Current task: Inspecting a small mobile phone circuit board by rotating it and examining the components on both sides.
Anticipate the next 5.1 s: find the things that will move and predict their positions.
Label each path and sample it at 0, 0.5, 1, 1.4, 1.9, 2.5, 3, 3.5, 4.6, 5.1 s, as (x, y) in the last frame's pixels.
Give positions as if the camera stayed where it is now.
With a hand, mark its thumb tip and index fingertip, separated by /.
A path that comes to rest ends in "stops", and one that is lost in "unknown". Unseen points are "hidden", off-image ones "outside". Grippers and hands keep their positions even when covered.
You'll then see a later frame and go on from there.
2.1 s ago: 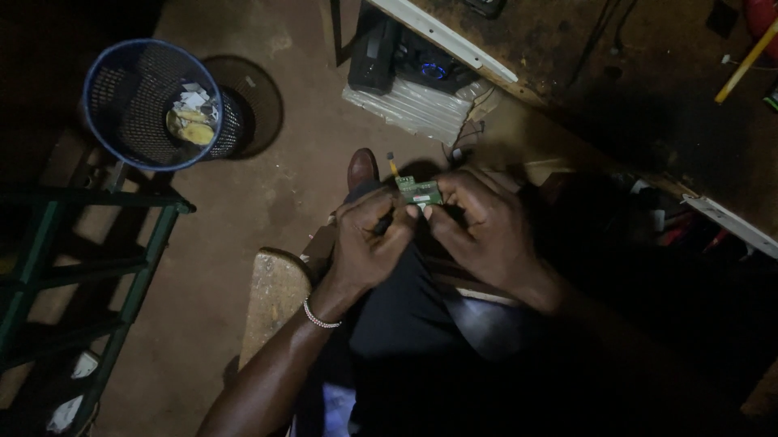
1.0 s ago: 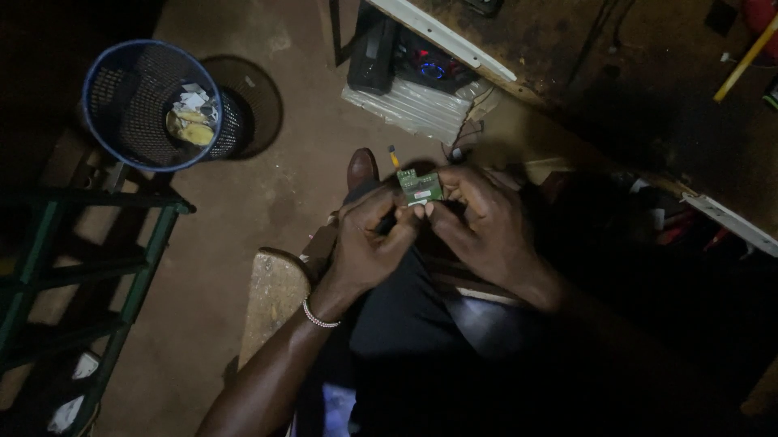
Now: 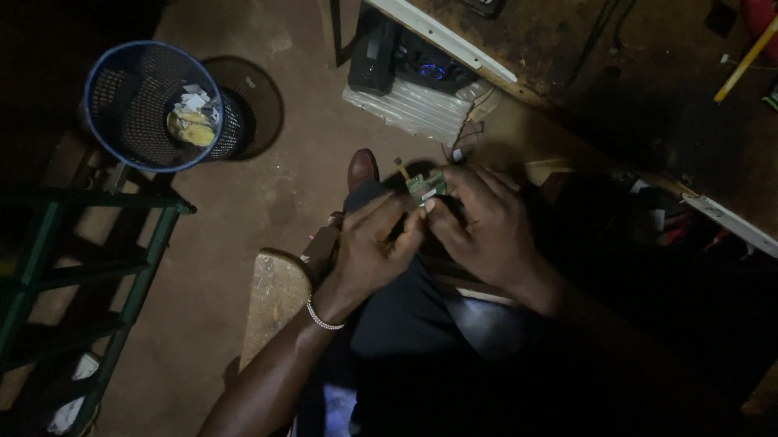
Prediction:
small green phone circuit board: (428, 191) (427, 192) (424, 192) (426, 191) (425, 191) (418, 190) (407, 197) (417, 192) (417, 186) (412, 187)
left hand: (425, 205)/(422, 220) (420, 204)/(425, 216) (425, 199)/(421, 219) (423, 202)/(411, 230) (418, 207)/(417, 224) (411, 185)/(408, 204) (400, 196)/(394, 215) (407, 192)/(411, 204) (407, 196)/(421, 194) (410, 193)/(406, 206)
right hand: (424, 192)/(433, 169) (424, 199)/(433, 166) (429, 189)/(428, 163) (422, 195)/(427, 163) (428, 188)/(425, 164) (424, 191)/(432, 176) (419, 198)/(419, 190) (426, 198)/(439, 181) (438, 183)/(425, 191) (434, 192)/(423, 196)

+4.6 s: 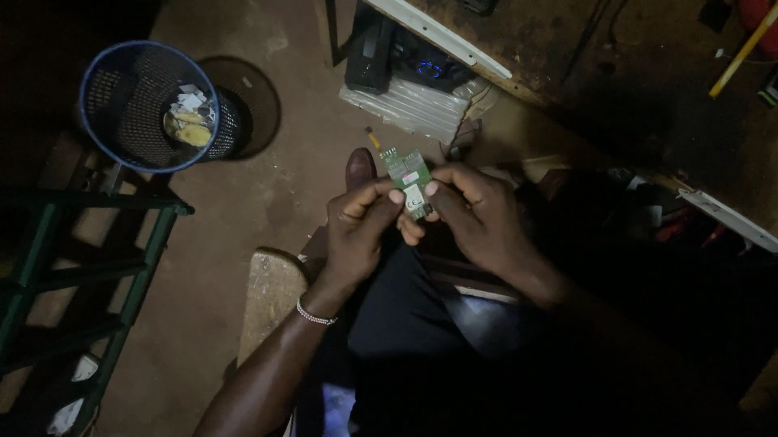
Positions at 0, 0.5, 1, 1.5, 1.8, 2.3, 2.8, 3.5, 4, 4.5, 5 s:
small green phone circuit board: (412, 185) (407, 186) (417, 181) (420, 183) (420, 183) (420, 184) (418, 185) (418, 185) (411, 195) (408, 204) (418, 201)
left hand: (402, 195)/(416, 193) (406, 192)/(402, 205) (410, 203)/(421, 196) (413, 208)/(422, 192) (412, 207)/(425, 193) (411, 207)/(422, 190) (413, 207)/(423, 190) (410, 208)/(418, 191) (391, 201)/(394, 190) (397, 205)/(403, 156) (399, 194)/(392, 177)
right hand: (433, 182)/(421, 190) (429, 190)/(419, 195) (438, 182)/(428, 195) (439, 186)/(431, 199) (438, 188)/(432, 200) (439, 189)/(432, 198) (439, 192)/(431, 199) (438, 189)/(429, 197) (432, 197)/(421, 203) (430, 202)/(412, 212) (437, 187)/(408, 229)

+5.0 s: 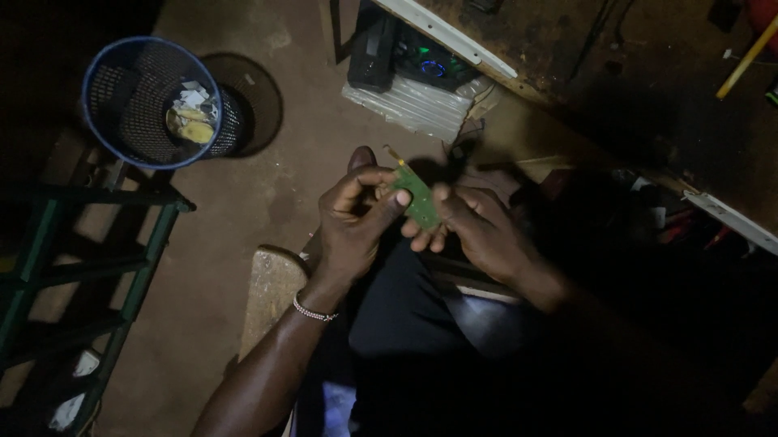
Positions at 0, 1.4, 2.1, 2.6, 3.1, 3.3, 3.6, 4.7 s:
right hand: (438, 186)/(409, 228) (435, 183)/(418, 217) (429, 195)/(421, 237) (430, 197)/(427, 238) (425, 201)/(427, 240) (430, 198)/(424, 235) (431, 194)/(422, 230) (435, 201)/(447, 240)

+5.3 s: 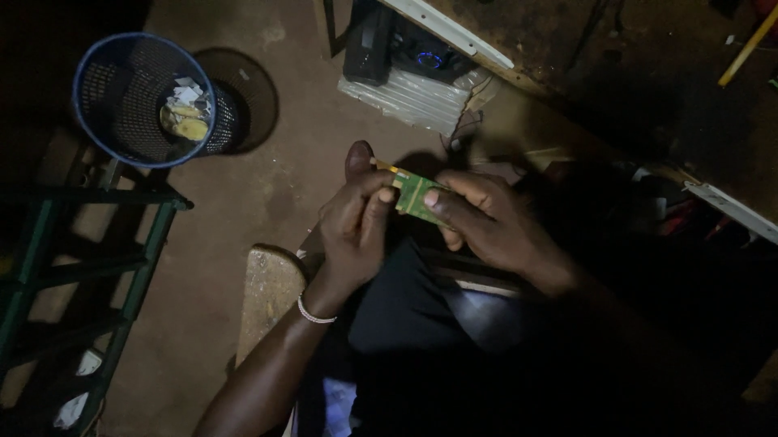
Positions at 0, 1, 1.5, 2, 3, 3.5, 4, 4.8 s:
small green phone circuit board: (424, 200) (412, 210) (411, 209) (412, 209) (416, 209) stops
left hand: (377, 186)/(397, 172) (374, 181)/(391, 195) (375, 180)/(391, 197) (370, 179)/(390, 197) (373, 186)/(390, 189) (371, 185)/(390, 191) (371, 186)/(386, 190) (378, 186)/(394, 193)
right hand: (435, 193)/(442, 230) (423, 197)/(402, 229) (425, 194)/(399, 229) (428, 195)/(402, 225) (440, 188)/(412, 226) (440, 186)/(410, 226) (442, 187)/(414, 225) (439, 192)/(415, 235)

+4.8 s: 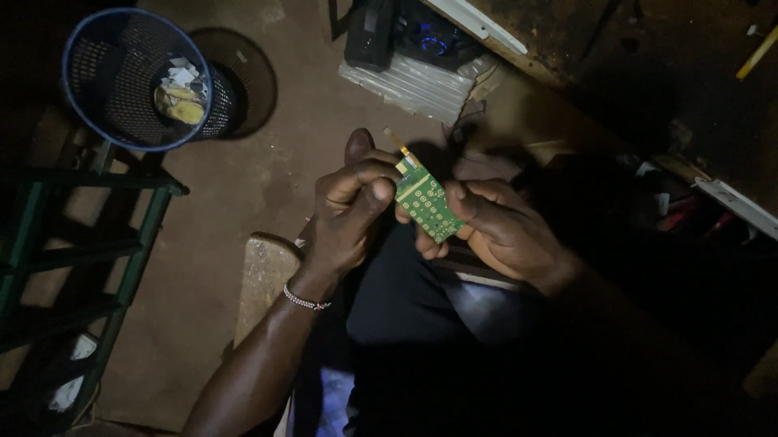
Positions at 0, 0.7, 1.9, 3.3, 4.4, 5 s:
small green phone circuit board: (428, 205) (422, 201) (424, 194) (432, 188) (429, 191) (412, 179)
left hand: (385, 177)/(402, 184) (384, 175)/(406, 178) (404, 196)/(425, 173) (397, 192)/(410, 187) (406, 184)/(416, 166) (406, 192)/(420, 149)
right hand: (450, 185)/(423, 228) (432, 216)/(416, 226) (402, 218)/(438, 176) (406, 212)/(449, 178) (413, 210)/(419, 173) (417, 200)/(425, 191)

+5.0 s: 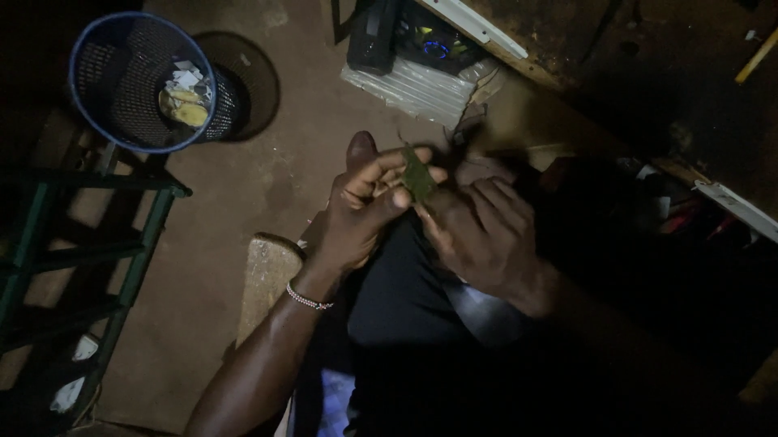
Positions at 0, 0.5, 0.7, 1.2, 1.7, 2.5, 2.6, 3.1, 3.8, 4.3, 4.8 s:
small green phone circuit board: (418, 180) (408, 196) (408, 196) (409, 200) (408, 202) (401, 203) (400, 202) (405, 203) (416, 199) stops
left hand: (412, 192)/(425, 150) (384, 193)/(421, 164) (384, 193)/(415, 159) (383, 198)/(415, 158) (383, 199)/(416, 160) (373, 196)/(403, 157) (373, 196)/(403, 158) (379, 205)/(406, 163) (392, 197)/(383, 183) (399, 201)/(394, 179) (394, 197)/(392, 175)
right hand: (423, 201)/(430, 191) (401, 240)/(405, 207) (399, 240)/(404, 208) (401, 244)/(409, 216) (398, 248)/(409, 225) (401, 240)/(429, 239) (401, 238)/(429, 237) (404, 245)/(433, 231) (437, 208)/(436, 211) (432, 212)/(438, 216) (431, 209)/(439, 216)

